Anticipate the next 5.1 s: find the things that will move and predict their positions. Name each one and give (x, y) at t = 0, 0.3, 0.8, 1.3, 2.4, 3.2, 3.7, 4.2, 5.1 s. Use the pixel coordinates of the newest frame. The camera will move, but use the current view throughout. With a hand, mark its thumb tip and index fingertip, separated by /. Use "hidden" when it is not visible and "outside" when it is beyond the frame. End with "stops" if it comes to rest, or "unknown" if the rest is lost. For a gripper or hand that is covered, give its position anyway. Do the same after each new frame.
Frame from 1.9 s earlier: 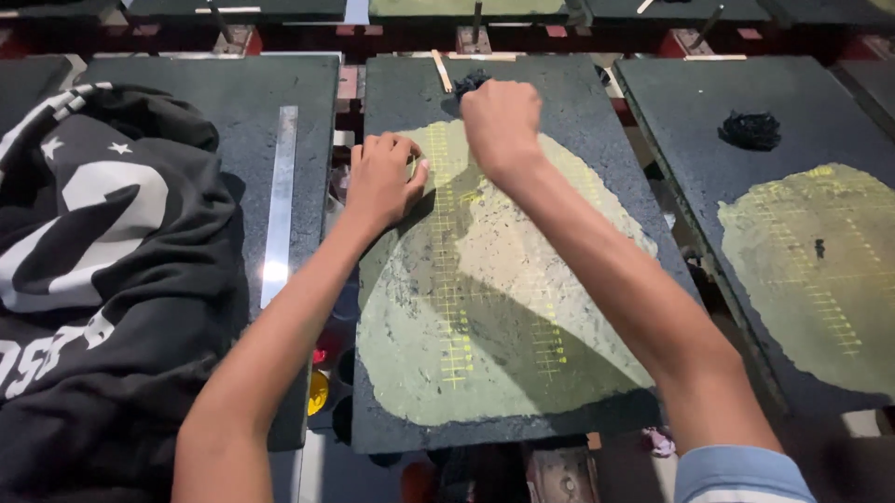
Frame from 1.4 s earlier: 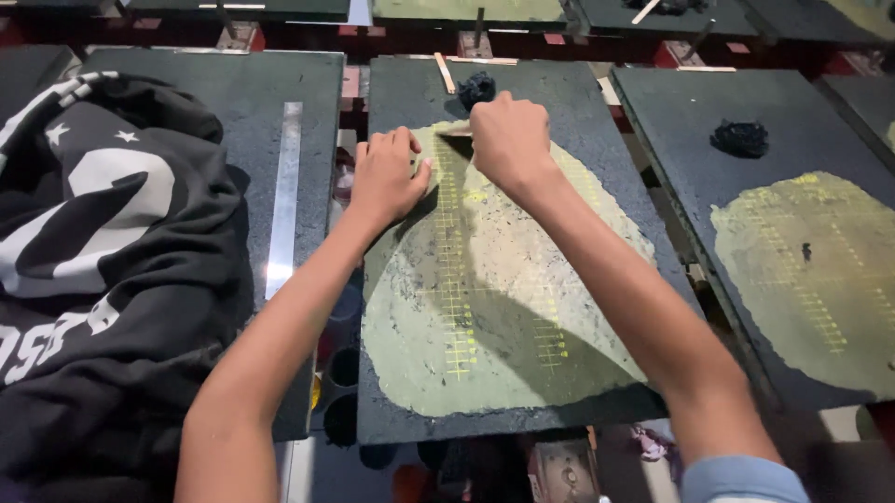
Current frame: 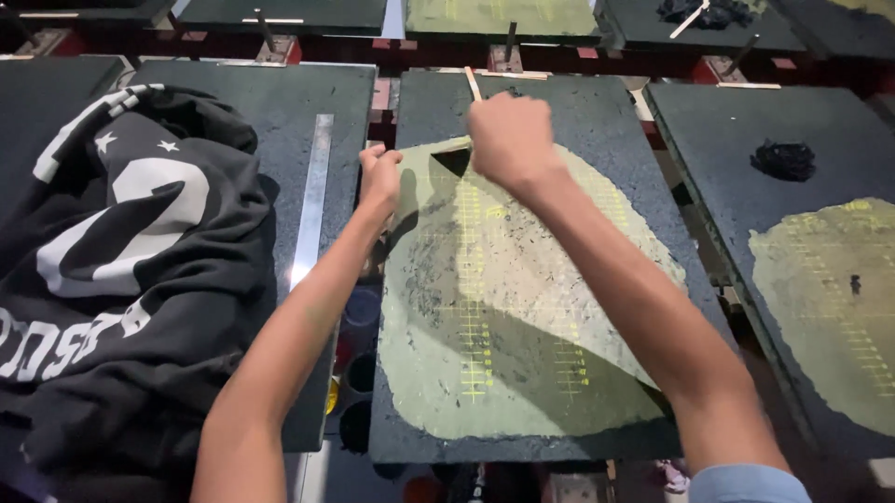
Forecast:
metal scraper with white and green handle: (459, 145) (456, 145) hidden hidden hidden hidden (576, 161) (629, 256) (602, 214)
left hand: (395, 154)/(384, 150) (392, 146)/(408, 154) (374, 157)/(390, 167) (376, 143)/(406, 160) (392, 169)/(386, 158) (371, 151)/(394, 177) (390, 161)/(393, 169) (383, 165)/(380, 169) (389, 140)/(415, 168)
right hand: (507, 138)/(495, 154) (485, 138)/(487, 143) (448, 138)/(443, 147) (445, 138)/(432, 152) (422, 140)/(421, 154) (496, 129)/(479, 133) (587, 162)/(593, 148) (667, 277)/(657, 239) (598, 204)/(651, 200)

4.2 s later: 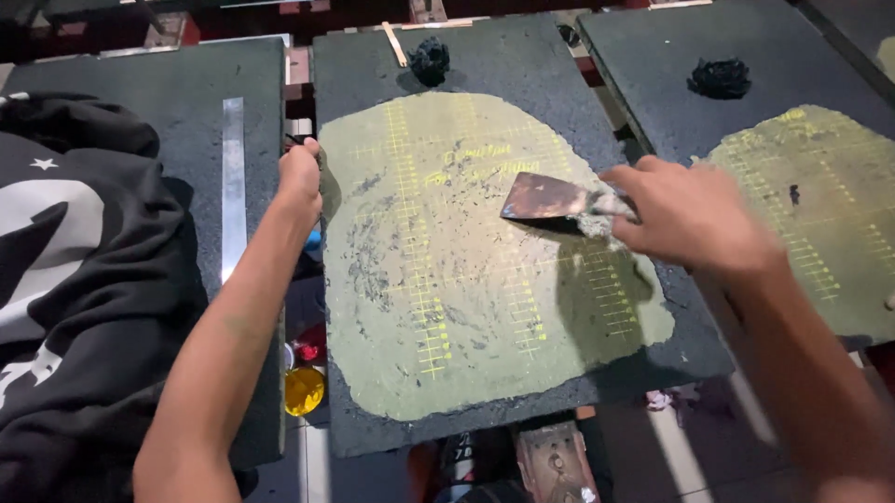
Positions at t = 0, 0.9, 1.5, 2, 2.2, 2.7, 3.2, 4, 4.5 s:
metal scraper with white and green handle: (573, 201) (545, 161) (540, 156) (535, 159) (535, 162) (532, 158) (529, 163) (525, 165) (521, 175)
left hand: (309, 143)/(309, 148) (303, 115)/(341, 142) (320, 113)/(312, 132) (319, 115)/(309, 129) stops
right hand: (612, 217)/(599, 179) (538, 152)/(591, 138) (519, 175)/(512, 145) (518, 176)/(519, 145) (522, 174)/(523, 145) (515, 172)/(518, 142) (513, 176)/(520, 140) (514, 175)/(518, 148) (519, 175)/(537, 169)

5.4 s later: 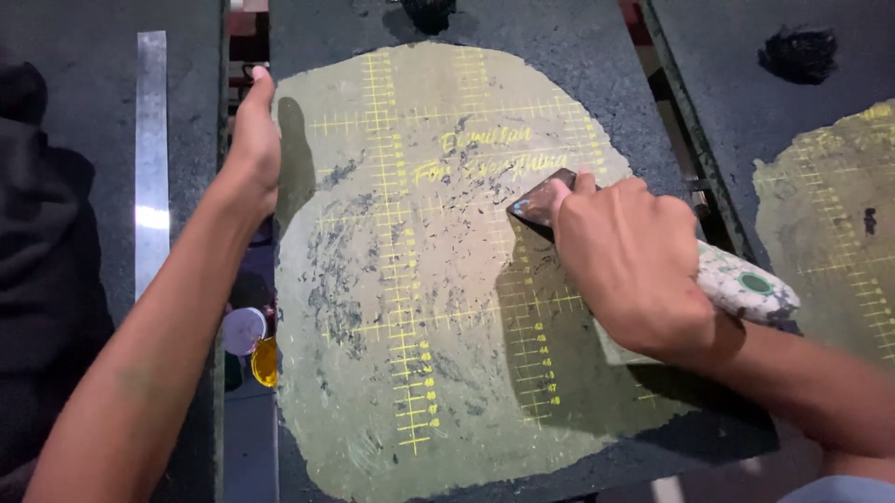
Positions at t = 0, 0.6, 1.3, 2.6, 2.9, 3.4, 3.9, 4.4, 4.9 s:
metal scraper with white and green handle: (554, 200) (542, 195) (583, 161) (534, 128) (533, 131) (537, 125) (527, 136) stops
left hand: (261, 69)/(265, 90) (262, 75)/(294, 115) (264, 73)/(291, 109) (262, 63)/(264, 90) (264, 63)/(264, 87) (265, 65)/(268, 94) (267, 63)/(269, 91) (266, 65)/(263, 89) (261, 60)/(279, 90)
right hand: (556, 192)/(590, 202) (538, 196)/(579, 194) (538, 204)/(544, 133) (503, 72)/(566, 112) (499, 76)/(566, 114) (507, 73)/(571, 110) (497, 80)/(563, 120) (494, 78)/(563, 114) (491, 84)/(559, 123)

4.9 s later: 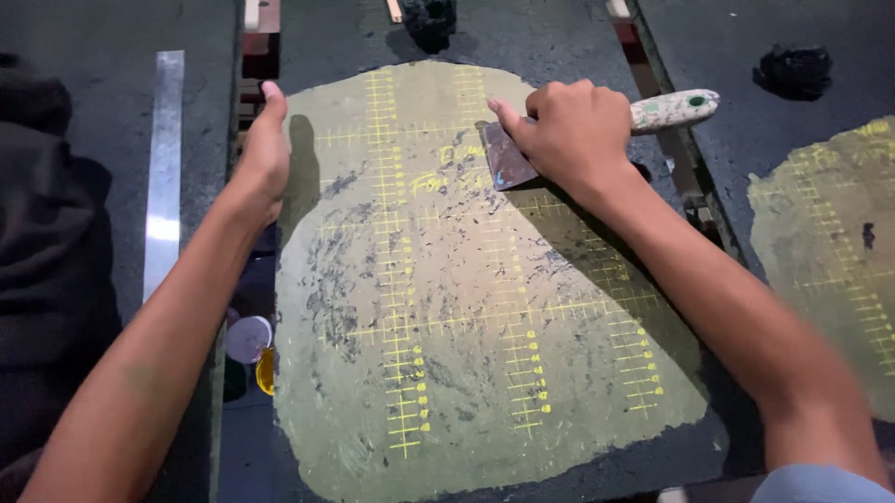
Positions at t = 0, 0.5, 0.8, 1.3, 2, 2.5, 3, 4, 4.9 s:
metal scraper with white and green handle: (520, 155) (516, 154) (515, 156) (515, 160) (513, 160) (530, 137) (578, 218) (608, 222) (608, 223)
left hand: (270, 83)/(288, 110) (274, 87)/(277, 113) (274, 88)/(275, 110) (272, 85)/(275, 112) (274, 85)/(282, 109) (279, 87)/(277, 111) (286, 89)/(286, 115) (283, 88)/(275, 116) (264, 90)/(313, 136)
right hand: (488, 103)/(553, 139) (486, 102)/(550, 137) (483, 104)/(546, 136) (479, 108)/(547, 141) (476, 108)/(542, 140) (499, 80)/(543, 108) (504, 179)/(588, 180) (576, 181)/(617, 176) (590, 178)/(620, 189)

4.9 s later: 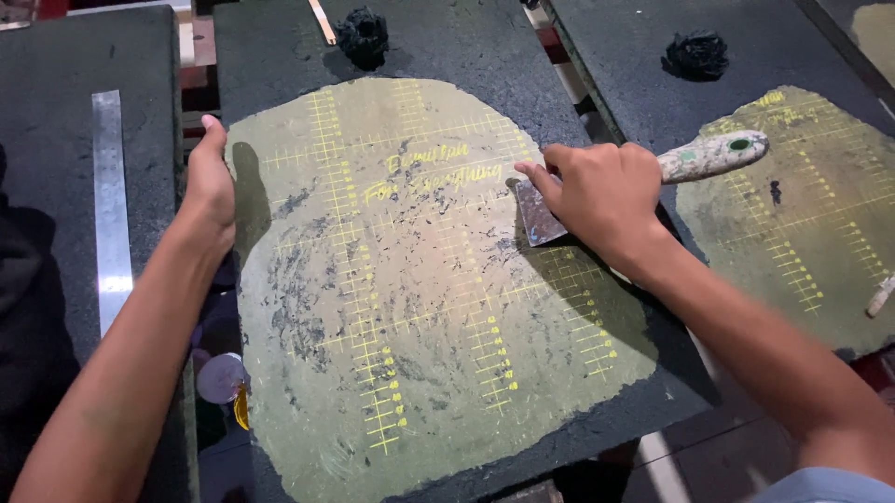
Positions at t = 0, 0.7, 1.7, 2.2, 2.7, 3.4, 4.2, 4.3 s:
left hand: (205, 116)/(260, 157) (199, 119)/(255, 152) (195, 117)/(258, 154) (204, 115)/(260, 148) (201, 116)/(234, 131) (193, 102)/(257, 155) (195, 102)/(266, 158) (191, 97)/(266, 157)

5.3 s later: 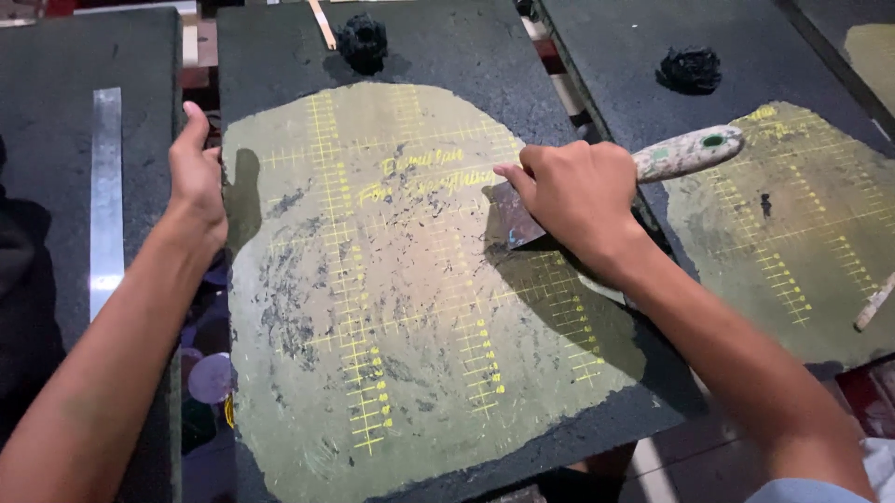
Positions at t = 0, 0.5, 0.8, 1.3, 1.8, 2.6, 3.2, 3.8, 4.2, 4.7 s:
metal scraper with white and green handle: (526, 211) (518, 215) (536, 204) (524, 209) (532, 203) (522, 201) (520, 179) (526, 182) (511, 189) (510, 195)
left hand: (183, 96)/(258, 153) (184, 103)/(202, 125) (191, 104)/(202, 129) (182, 108)/(198, 129) (179, 97)/(259, 153) (190, 105)/(257, 149) (180, 92)/(255, 150) (197, 100)/(260, 125) (197, 101)/(261, 128) (193, 101)/(214, 120)
right hand: (506, 174)/(535, 184) (487, 165)/(532, 185) (502, 156)/(543, 176) (493, 164)/(540, 188) (506, 163)/(533, 173) (491, 153)/(529, 168) (500, 150)/(536, 156) (484, 188)/(529, 167) (474, 201)/(489, 157) (476, 211)/(480, 165)

